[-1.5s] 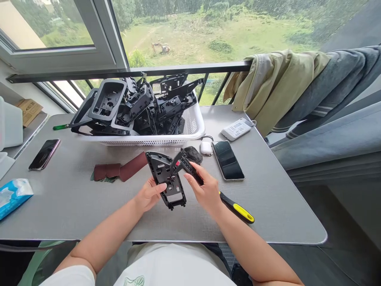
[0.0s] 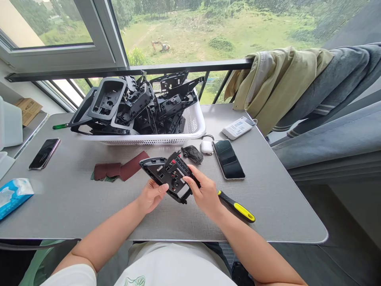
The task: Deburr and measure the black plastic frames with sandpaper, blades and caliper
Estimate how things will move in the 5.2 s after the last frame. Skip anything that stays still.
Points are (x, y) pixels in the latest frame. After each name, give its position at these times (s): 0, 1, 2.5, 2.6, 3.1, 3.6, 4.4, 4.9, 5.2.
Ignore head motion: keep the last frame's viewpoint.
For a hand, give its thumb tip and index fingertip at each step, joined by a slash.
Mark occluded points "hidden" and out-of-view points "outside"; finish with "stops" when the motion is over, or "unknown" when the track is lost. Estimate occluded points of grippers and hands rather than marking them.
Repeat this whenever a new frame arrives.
black plastic frame: (165, 179) (154, 182) (157, 189) (157, 188) (155, 185) (195, 182) outside hidden hidden
black caliper: (186, 171) (177, 184) (174, 183) (174, 183) (174, 183) (174, 183) (174, 183) (174, 183) (185, 187)
small red plastic tool: (173, 161) (173, 161) (163, 181) (164, 180) (181, 164) stops
left hand: (169, 184)/(173, 177) (150, 168)/(152, 168) (162, 173)/(162, 172) (162, 172)/(161, 171) (164, 180)/(161, 172) (200, 197)/(205, 182) outside (238, 222)/(244, 221) (166, 187)/(173, 183)
right hand: (186, 175)/(182, 165) (182, 176)/(175, 170) (165, 178)/(160, 179) (165, 178)/(159, 179) (179, 166)/(174, 165) (204, 185)/(189, 173) outside (243, 202)/(239, 193) (188, 186)/(183, 181)

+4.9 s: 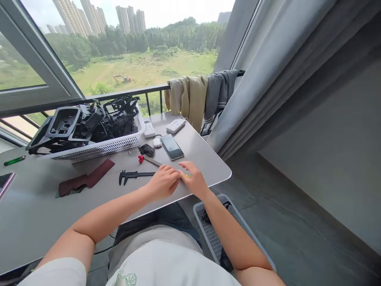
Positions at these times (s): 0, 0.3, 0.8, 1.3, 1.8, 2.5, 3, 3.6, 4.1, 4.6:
black caliper: (137, 175) (144, 175) (138, 175) (140, 175) (133, 152) (133, 154) (131, 166) (118, 166) stops
left hand: (177, 183)/(182, 181) (132, 182)/(137, 177) (128, 182)/(130, 176) (127, 182)/(131, 177) (120, 164)/(122, 160) (124, 165)/(125, 161) (117, 164)/(120, 161) (67, 190)/(60, 185) (55, 167)/(40, 162) (97, 134)/(86, 123)
right hand: (180, 170)/(177, 165) (147, 175)/(143, 172) (141, 183)/(135, 180) (139, 189)/(134, 188) (120, 195)/(121, 174) (89, 258)/(76, 245) (122, 164)/(96, 183) (95, 235)/(112, 238) (112, 183)/(110, 184) (112, 138)/(109, 129)

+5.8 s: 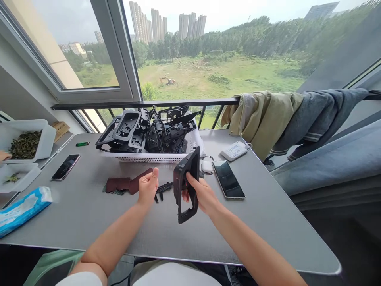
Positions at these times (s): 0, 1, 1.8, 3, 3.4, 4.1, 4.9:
black caliper: (167, 187) (167, 187) (184, 173) (174, 192) (178, 193) (178, 190) (175, 191)
black plastic frame: (187, 184) (160, 192) (153, 189) (163, 196) stops
left hand: (160, 170)/(158, 185) (150, 171)/(164, 175) (142, 170)/(157, 171) (154, 180)/(168, 179) (154, 180)/(169, 176) (144, 175)/(162, 178) (146, 177)/(162, 182)
right hand: (185, 172)/(179, 186) (207, 196)/(203, 194) (173, 185)/(167, 184) (183, 206)/(175, 195) (185, 206)/(180, 202) (186, 203)/(182, 196) (186, 204)/(179, 195)

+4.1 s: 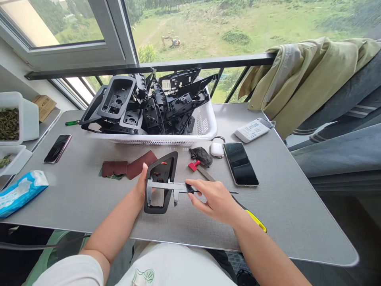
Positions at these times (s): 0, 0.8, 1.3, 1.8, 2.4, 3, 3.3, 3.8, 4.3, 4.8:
black caliper: (182, 188) (179, 189) (174, 198) (173, 201) (174, 201) (189, 176) stops
black plastic frame: (161, 182) (160, 182) (154, 176) (153, 174) (154, 174) (159, 179) (159, 182) stops
left hand: (142, 160)/(162, 162) (143, 161)/(162, 166) (135, 157)/(158, 158) (134, 153)/(155, 155) (138, 155)/(158, 157) (148, 153)/(165, 159) (152, 154)/(169, 159) (154, 155)/(170, 159) (155, 155)/(169, 162) (155, 155)/(169, 163)
right hand: (190, 193)/(184, 184) (189, 192)/(181, 182) (181, 205)/(178, 190) (177, 208)/(191, 204) (179, 206)/(174, 196) (189, 183)/(187, 170) stops

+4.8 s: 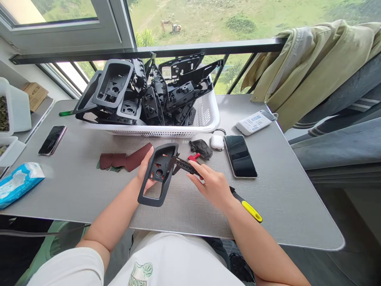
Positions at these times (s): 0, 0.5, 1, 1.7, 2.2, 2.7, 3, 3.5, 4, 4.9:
black caliper: (191, 168) (187, 171) (184, 172) (184, 173) (185, 171) (187, 173) (197, 167) (196, 168) (195, 165) (198, 163)
black plastic frame: (158, 175) (148, 161) (147, 160) (147, 160) (148, 158) (158, 164) (170, 168) (168, 171) (160, 165) (161, 163)
left hand: (154, 147)/(168, 155) (126, 148)/(140, 142) (119, 152)/(132, 141) (119, 151)/(132, 141) (123, 149)/(135, 142) (164, 175)/(148, 150) (143, 178)/(161, 159) (162, 156)/(171, 161) (156, 151)/(170, 153) (154, 150)/(165, 152)
right hand: (189, 173)/(187, 162) (188, 175)/(185, 163) (183, 178)/(181, 165) (183, 180)/(183, 168) (184, 177)/(184, 165) (184, 179)/(181, 164) (191, 173)/(190, 165) (191, 172)/(188, 160) (192, 172)/(190, 157) (196, 167)/(196, 156)

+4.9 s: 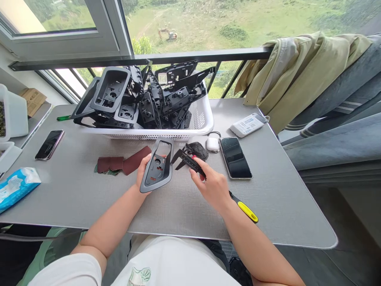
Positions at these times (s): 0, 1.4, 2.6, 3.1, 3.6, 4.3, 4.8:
black caliper: (193, 164) (185, 172) (192, 185) stops
black plastic frame: (158, 166) (145, 161) (193, 178) (164, 208) (165, 200) (165, 189) (168, 196)
left hand: (152, 153)/(162, 154) (139, 159)/(141, 156) (162, 166)/(161, 172) (185, 182)/(179, 173) unknown
right hand: (192, 169)/(192, 158) (184, 178)/(182, 165) (217, 168)/(209, 172) (174, 183)/(165, 182) (142, 204)/(143, 208) (226, 239)/(237, 258) (210, 178)/(205, 170)

